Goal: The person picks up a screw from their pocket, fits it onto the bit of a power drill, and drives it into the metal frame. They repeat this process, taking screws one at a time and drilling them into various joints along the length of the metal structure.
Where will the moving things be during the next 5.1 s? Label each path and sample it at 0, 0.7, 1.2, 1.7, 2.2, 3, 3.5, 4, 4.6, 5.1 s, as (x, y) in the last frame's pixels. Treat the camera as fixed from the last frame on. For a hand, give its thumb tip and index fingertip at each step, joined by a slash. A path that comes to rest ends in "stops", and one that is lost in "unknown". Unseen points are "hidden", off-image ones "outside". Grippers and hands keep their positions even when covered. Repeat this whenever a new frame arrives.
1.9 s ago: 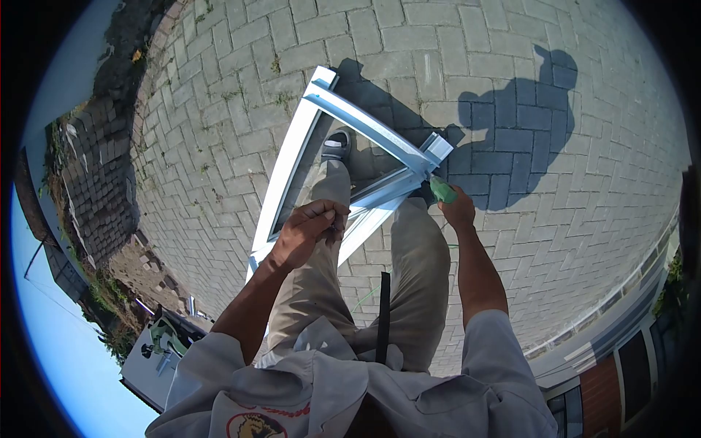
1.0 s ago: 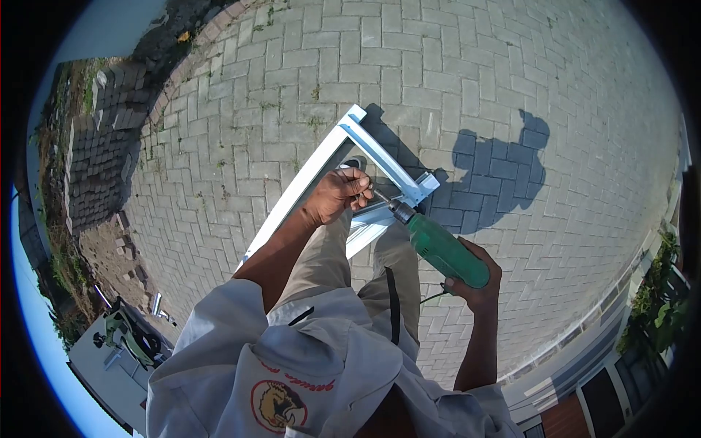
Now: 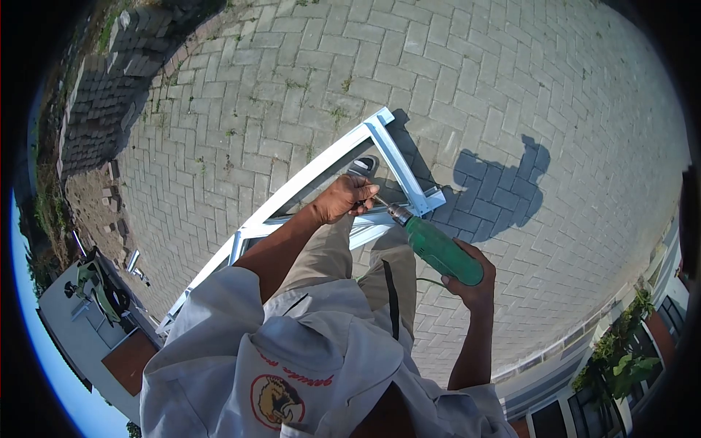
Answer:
green corded power drill: (439, 249) (458, 260) (416, 191) (378, 133) (374, 123) (374, 114) (377, 113) (378, 115) (376, 115) (373, 121)
left hand: (377, 185)/(371, 199) (336, 201)/(325, 215) (240, 107)/(250, 112) (244, 110)/(252, 115) (261, 160)/(265, 162) (276, 122)/(276, 127) (283, 123)/(283, 127) (289, 117)/(289, 123) (292, 113)/(291, 119) (298, 104)/(300, 111)
right hand: (444, 280)/(456, 241) (451, 284)/(474, 258) (408, 219)/(435, 191) (368, 148)/(392, 135) (366, 131)/(382, 123) (367, 123)/(381, 116) (375, 119)/(385, 112) (374, 124)/(385, 114) (373, 124)/(383, 113) (368, 129)/(382, 120)

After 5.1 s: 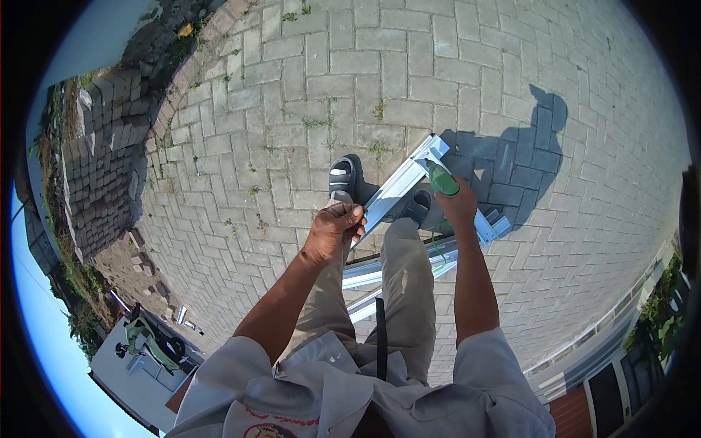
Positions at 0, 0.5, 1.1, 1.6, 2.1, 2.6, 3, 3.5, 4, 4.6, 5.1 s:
green corded power drill: (441, 180) (464, 253) (457, 256) (458, 251) (442, 182) (433, 173) (429, 167) (430, 160) (428, 161) (444, 179) (521, 388)
handful of small dark screws: hidden (378, 202) (379, 208) (386, 208) hidden hidden hidden hidden hidden hidden (374, 273)
left hand: (358, 206)/(361, 212) (373, 190)/(375, 200) (379, 198)/(378, 208) (385, 197)/(383, 214) (328, 264)/(317, 267) (319, 261)/(311, 265) (320, 250)/(311, 256) (317, 249)/(310, 252) (316, 249)/(309, 253) (312, 261)/(305, 265) (378, 275)/(388, 260)
right hand: (439, 194)/(452, 176) (474, 286)/(481, 242) (467, 287)/(469, 245) (466, 278)/(470, 240) (438, 194)/(450, 180) (431, 184)/(442, 172) (429, 179)/(438, 167) (431, 169)/(438, 157) (430, 170)/(436, 156) (443, 195)/(453, 174) (509, 397)/(524, 390)

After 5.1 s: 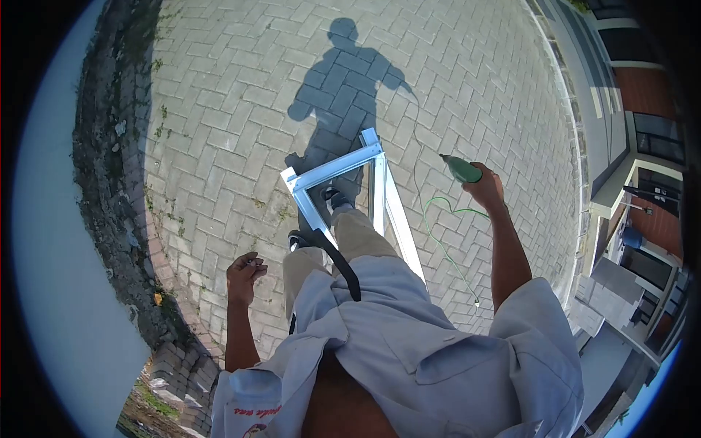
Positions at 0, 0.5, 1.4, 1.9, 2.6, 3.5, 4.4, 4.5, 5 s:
green corded power drill: (462, 170) (539, 327) (515, 372) (538, 363) (542, 365) (537, 323) (563, 284) stops
handful of small dark screws: (255, 263) (252, 262) (385, 224) hidden hidden (537, 307) (539, 298) (538, 298) (536, 305)
left hand: (254, 262)/(256, 255) (248, 249)/(256, 247) (391, 214)/(391, 214) (451, 184)/(447, 185) (577, 180)/(575, 179) (538, 312)/(535, 309) (536, 302)/(538, 298) (535, 303)/(537, 298) (533, 310)/(535, 305)
right hand: (466, 185)/(471, 165) (532, 334)/(541, 332) (512, 378)/(508, 375) (536, 368)/(533, 367) (544, 364)/(535, 371) (544, 317)/(530, 326) (573, 275)/(560, 281) stops

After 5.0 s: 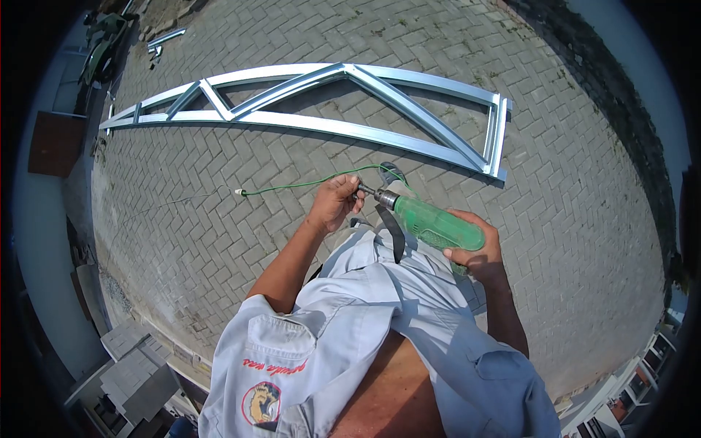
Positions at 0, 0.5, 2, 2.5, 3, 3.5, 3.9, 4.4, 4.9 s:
green corded power drill: (435, 224) (473, 237) (499, 170) (500, 168) (498, 163) (499, 163) (498, 161) (505, 167) (524, 175)
handful of small dark screws: (358, 187) (396, 187) hidden hidden hidden hidden hidden (469, 156) (486, 149)
left hand: (355, 176)/(358, 185) (392, 175)/(401, 186) (451, 187)/(449, 192) (451, 187)/(449, 193) (454, 183)/(453, 187) (450, 184)/(450, 187) (455, 177)/(454, 181) (469, 155)/(468, 158) (483, 145)/(484, 149)
right hand: (447, 253)/(450, 214) (479, 266)/(486, 231) (496, 172)/(501, 171) (499, 171)/(504, 170) (497, 166)/(501, 163) (498, 166)/(502, 163) (498, 165)/(501, 162) (506, 175)/(509, 165) (535, 184)/(528, 175)

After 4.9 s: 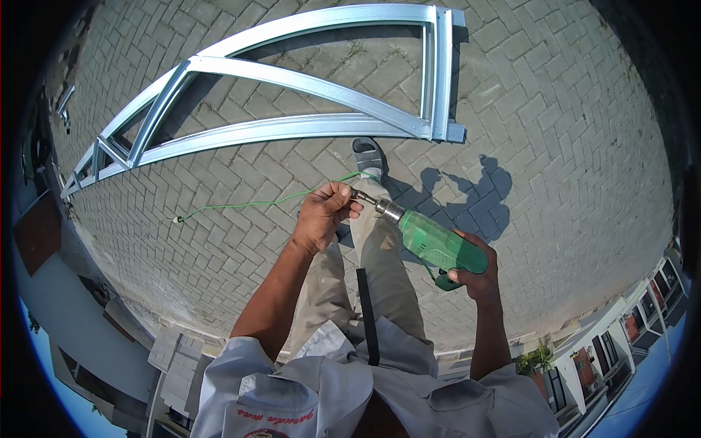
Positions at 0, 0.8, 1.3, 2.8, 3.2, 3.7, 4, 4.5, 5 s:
green corded power drill: (439, 242) (436, 250) (441, 257) (451, 174) (436, 149) (435, 148) stops
handful of small dark screws: (355, 194) (355, 204) (358, 220) hidden hidden hidden hidden hidden hidden
left hand: (346, 188)/(351, 193) (350, 195)/(354, 203) (359, 209)/(357, 217) (346, 217)/(354, 210) (322, 220)/(321, 226) (318, 222)/(319, 227) (325, 220)/(327, 224) stops
right hand: (453, 276)/(454, 232) (451, 282)/(451, 238) (457, 286)/(454, 244) (446, 188)/(457, 171) (433, 161)/(443, 149) (432, 157)/(444, 147) (427, 155)/(439, 148) (428, 148)/(440, 142) (430, 152)/(440, 143)

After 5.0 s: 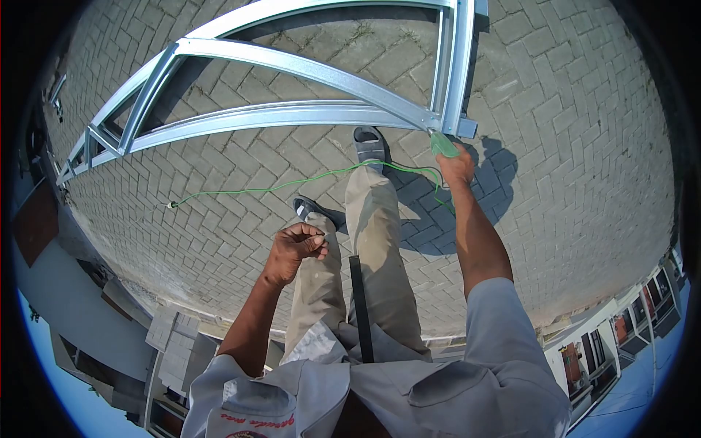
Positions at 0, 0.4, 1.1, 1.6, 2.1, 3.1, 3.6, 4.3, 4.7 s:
green corded power drill: (442, 145) (443, 146) (438, 174) (216, 410) (87, 328) (87, 107) (144, 58) (165, 49) (160, 56)
handful of small dark screws: hidden hidden (261, 252) (137, 308) (86, 267) hidden hidden hidden hidden
left hand: (320, 236)/(320, 237) (321, 236)/(322, 235) (252, 245)/(259, 247) (124, 305)/(136, 301) (79, 264)/(86, 260) (53, 349)/(48, 329) unknown
right hand: (440, 154)/(451, 144) (441, 153)/(452, 140) (437, 195)/(445, 169) outside/(213, 399) (98, 365)/(80, 316) (85, 126)/(92, 97) (141, 72)/(149, 53) (161, 59)/(172, 43) (158, 66)/(165, 47)

